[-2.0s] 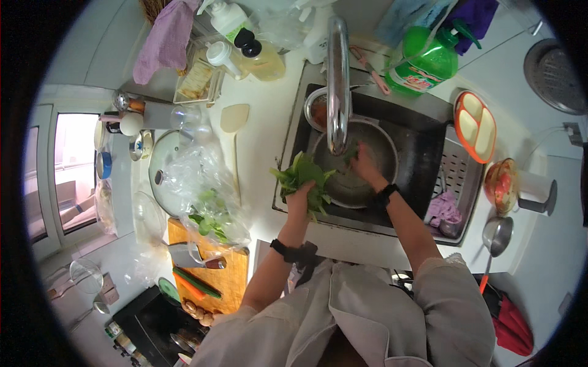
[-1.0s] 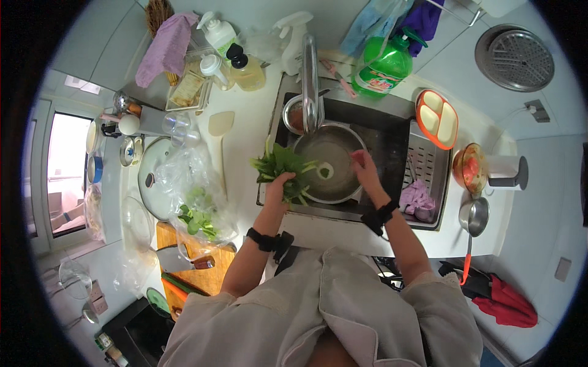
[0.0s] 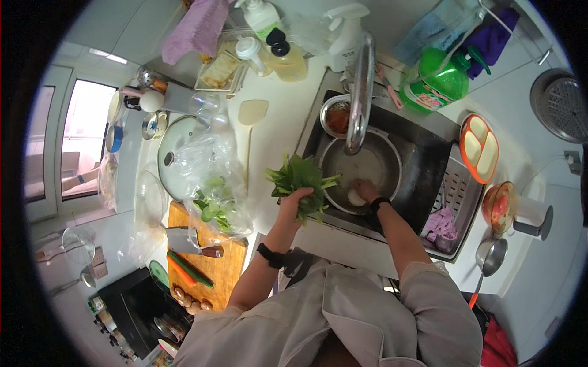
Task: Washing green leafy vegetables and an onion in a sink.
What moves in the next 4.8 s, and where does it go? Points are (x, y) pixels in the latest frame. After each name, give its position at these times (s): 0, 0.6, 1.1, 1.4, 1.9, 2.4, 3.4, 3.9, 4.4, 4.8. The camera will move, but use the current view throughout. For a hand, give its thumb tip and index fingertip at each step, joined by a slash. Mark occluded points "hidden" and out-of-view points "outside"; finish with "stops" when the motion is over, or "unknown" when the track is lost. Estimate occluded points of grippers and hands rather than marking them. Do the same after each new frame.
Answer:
bunch of leafy greens: (300, 182) (284, 193) (276, 195) (286, 192) (288, 195) (269, 204) (285, 187) (292, 184) (294, 180) (302, 179)
peeled white onion: (356, 195) (356, 195) (356, 195) (361, 174) (348, 182) (282, 153) stops
round steel basin: (360, 171) (360, 171) (360, 171) (360, 171) (360, 171) (360, 171) (361, 169) (383, 168) (406, 167) (363, 162)
left hand: (308, 188)/(310, 185) (290, 200)/(293, 194) (283, 202)/(285, 193) (291, 205)/(293, 193) (293, 208)/(295, 195) (276, 218)/(278, 206) (290, 201)/(291, 189) (297, 194)/(300, 182) (300, 190)/(303, 180) (306, 192)/(309, 184)
right hand: (353, 183)/(353, 184) (314, 140)/(326, 136) (323, 145)/(324, 141) (362, 182)/(361, 166) (349, 172)/(346, 172) (284, 157)/(292, 142) (391, 187)/(394, 184) (404, 179)/(407, 175) (421, 189)/(422, 187) (392, 180)/(395, 180)

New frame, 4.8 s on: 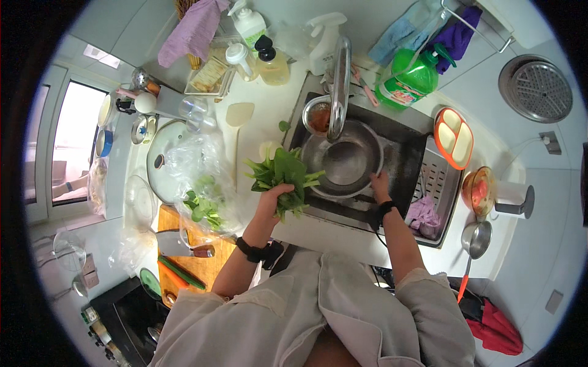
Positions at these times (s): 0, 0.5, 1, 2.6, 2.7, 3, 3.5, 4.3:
bunch of leafy greens: (286, 174) (322, 167) (325, 162) (316, 164) (316, 164) (314, 167) (295, 174) (300, 173)
left hand: (291, 186)/(293, 178) (329, 173)/(334, 170) (334, 165)/(335, 161) (328, 170)/(325, 163) (327, 169)/(324, 163) (317, 174)/(316, 171) (300, 180)/(300, 175) (305, 177)/(306, 173)
right hand: (370, 174)/(374, 174) (349, 105)/(348, 92) (350, 109)/(349, 105) (332, 156)/(337, 150) (331, 157)/(337, 150) (342, 149)/(348, 147) (326, 144)/(326, 146) (328, 163)/(328, 156)

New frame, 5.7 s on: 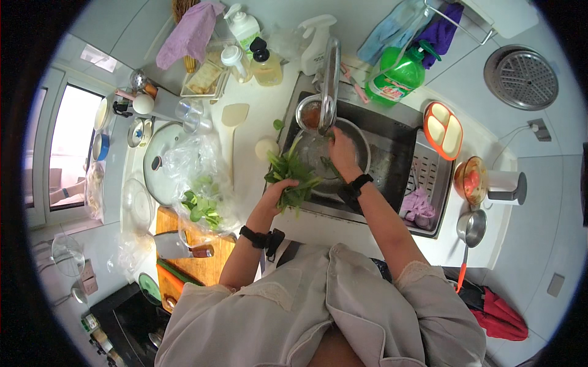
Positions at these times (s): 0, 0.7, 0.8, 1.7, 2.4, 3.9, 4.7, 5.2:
bunch of leafy greens: (292, 175) (296, 175) (295, 176) (305, 163) (307, 162) (311, 172) (310, 164) (314, 165)
left hand: (295, 181)/(299, 178) (294, 182)/(300, 174) (293, 184)/(300, 176) (310, 161)/(315, 159) (311, 155)/(317, 157) (310, 164)/(315, 165) (308, 161)/(313, 159) (310, 167)/(314, 166)
right hand: (326, 143)/(331, 130) (335, 140)/(336, 136) (331, 143)/(335, 137) (316, 152)/(322, 150) (320, 148)/(323, 147) (323, 155)/(333, 143) (317, 161)/(318, 144) (334, 138)/(335, 138)

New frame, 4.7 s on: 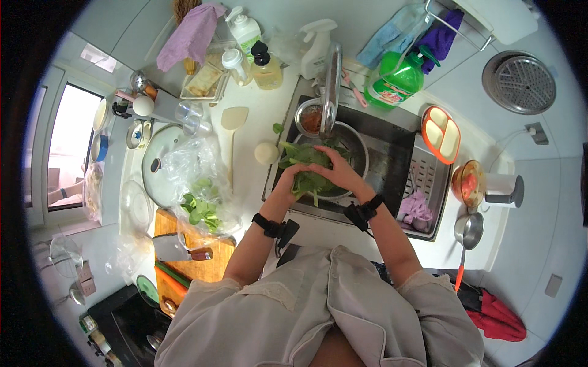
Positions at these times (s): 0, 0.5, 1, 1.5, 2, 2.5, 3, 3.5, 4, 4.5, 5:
bunch of leafy greens: (308, 168) (312, 169) (305, 177) (311, 174) (311, 175) (302, 180) (314, 170) (316, 169) (316, 169) (324, 168) (322, 165)
left hand: (306, 165)/(311, 163) (308, 171)/(312, 170) (296, 179)/(301, 176) (306, 165)/(308, 163) (306, 170)/(306, 162) (295, 175)/(295, 168) (309, 160)/(313, 156) (312, 162)/(313, 157) (314, 170)/(312, 163) (318, 150)/(321, 147) (317, 145)/(329, 144)
right hand: (315, 165)/(316, 148) (331, 142)/(333, 142) (327, 144)/(331, 139) (320, 166)/(323, 159) (336, 155)/(340, 148) (322, 145)/(329, 135) (314, 169)/(317, 152) (330, 153)/(335, 146) (325, 151)/(330, 134) (326, 152)/(330, 145) (324, 147)/(322, 142)

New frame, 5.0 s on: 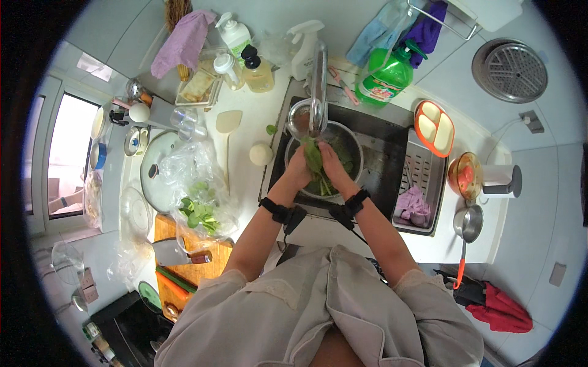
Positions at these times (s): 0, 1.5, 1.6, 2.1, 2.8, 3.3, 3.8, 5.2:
bunch of leafy greens: (315, 162) (321, 162) (325, 163) (332, 159) (323, 163) (328, 158) (342, 140) (316, 164)
left hand: (311, 144)/(323, 143) (284, 176)/(287, 175) (283, 176)/(286, 175) (293, 174)/(296, 173) (294, 177)/(297, 175) (289, 176)/(291, 175) (310, 139)/(306, 124) (305, 182)/(305, 176)
right hand: (318, 145)/(317, 142) (324, 174)/(325, 161) (318, 167)/(318, 152) (312, 182)/(308, 177) (328, 178)/(327, 161) (313, 181)/(314, 159) (335, 107)/(338, 98) (327, 177)/(322, 168)

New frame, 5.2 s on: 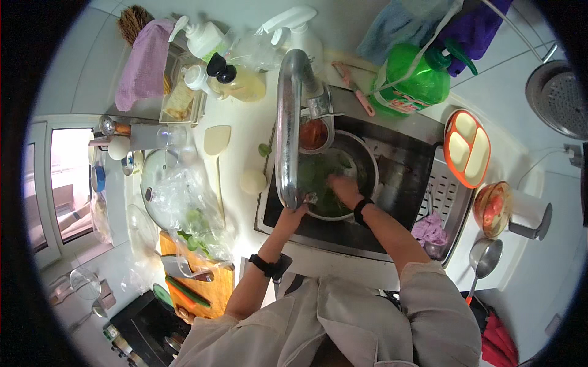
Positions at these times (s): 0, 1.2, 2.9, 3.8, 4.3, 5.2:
bunch of leafy greens: (322, 178) (330, 186) (326, 192) (335, 185) (331, 205) (332, 188)
left hand: (305, 208)/(307, 198) (307, 207)/(309, 197) (315, 202)/(315, 189) (322, 189)/(321, 171) (324, 191)/(323, 171) (329, 182)/(322, 168)
right hand: (336, 190)/(331, 178) (328, 183)/(333, 163) (338, 189)/(342, 171) (336, 181)/(337, 170) (340, 204)/(337, 195) (333, 183)/(340, 168)

